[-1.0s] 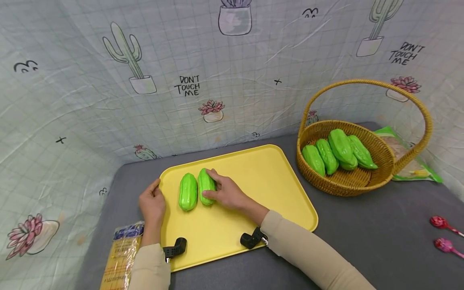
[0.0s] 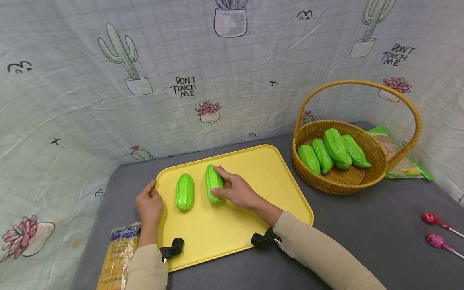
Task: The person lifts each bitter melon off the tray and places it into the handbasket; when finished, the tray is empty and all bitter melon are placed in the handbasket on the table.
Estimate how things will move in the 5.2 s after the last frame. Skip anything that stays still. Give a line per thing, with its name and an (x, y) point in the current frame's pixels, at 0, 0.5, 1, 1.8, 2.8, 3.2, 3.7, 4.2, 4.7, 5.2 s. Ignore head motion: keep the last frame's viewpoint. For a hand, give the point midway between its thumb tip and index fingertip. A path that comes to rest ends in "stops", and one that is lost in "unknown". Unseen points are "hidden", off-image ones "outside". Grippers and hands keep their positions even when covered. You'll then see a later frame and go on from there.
green bitter melon: (215, 184) (223, 177) (231, 174) (267, 165) (307, 147) (314, 147) (320, 146) (331, 144) (331, 147) (330, 148)
right hand: (211, 178) (221, 172) (229, 169) (267, 159) (310, 140) (316, 139) (321, 139) (329, 137) stops

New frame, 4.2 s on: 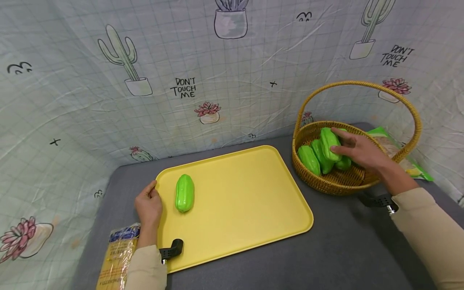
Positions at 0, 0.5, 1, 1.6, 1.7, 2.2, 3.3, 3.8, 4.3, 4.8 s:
right hand: (329, 138) (330, 141) (329, 140) (331, 139) (332, 138) (332, 138) (312, 133) (294, 140) (267, 149) (242, 161)

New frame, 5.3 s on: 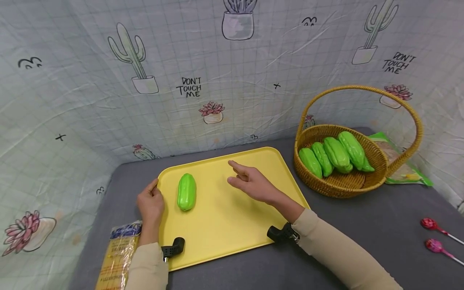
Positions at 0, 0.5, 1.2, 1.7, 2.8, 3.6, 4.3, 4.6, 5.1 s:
right hand: (227, 170) (214, 174) (200, 178) (190, 181) (179, 184) (178, 184) unknown

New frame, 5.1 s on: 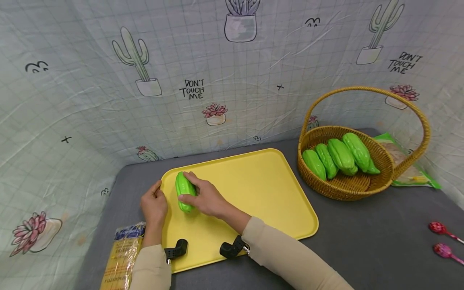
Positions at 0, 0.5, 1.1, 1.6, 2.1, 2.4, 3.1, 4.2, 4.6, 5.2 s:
green bitter melon: (186, 192) (187, 192) (193, 191) (199, 189) (210, 185) (219, 181) (235, 176) (280, 165) (297, 159) (312, 155)
right hand: (179, 183) (180, 183) (187, 183) (195, 181) (206, 177) (215, 173) (232, 169) (278, 157) (296, 151) (311, 146)

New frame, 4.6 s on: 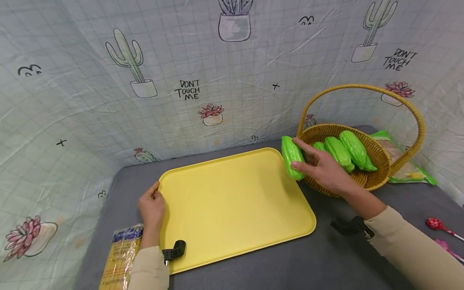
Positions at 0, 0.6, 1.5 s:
green bitter melon: (293, 158) (308, 154) (316, 156)
right hand: (292, 150) (308, 145) (314, 146)

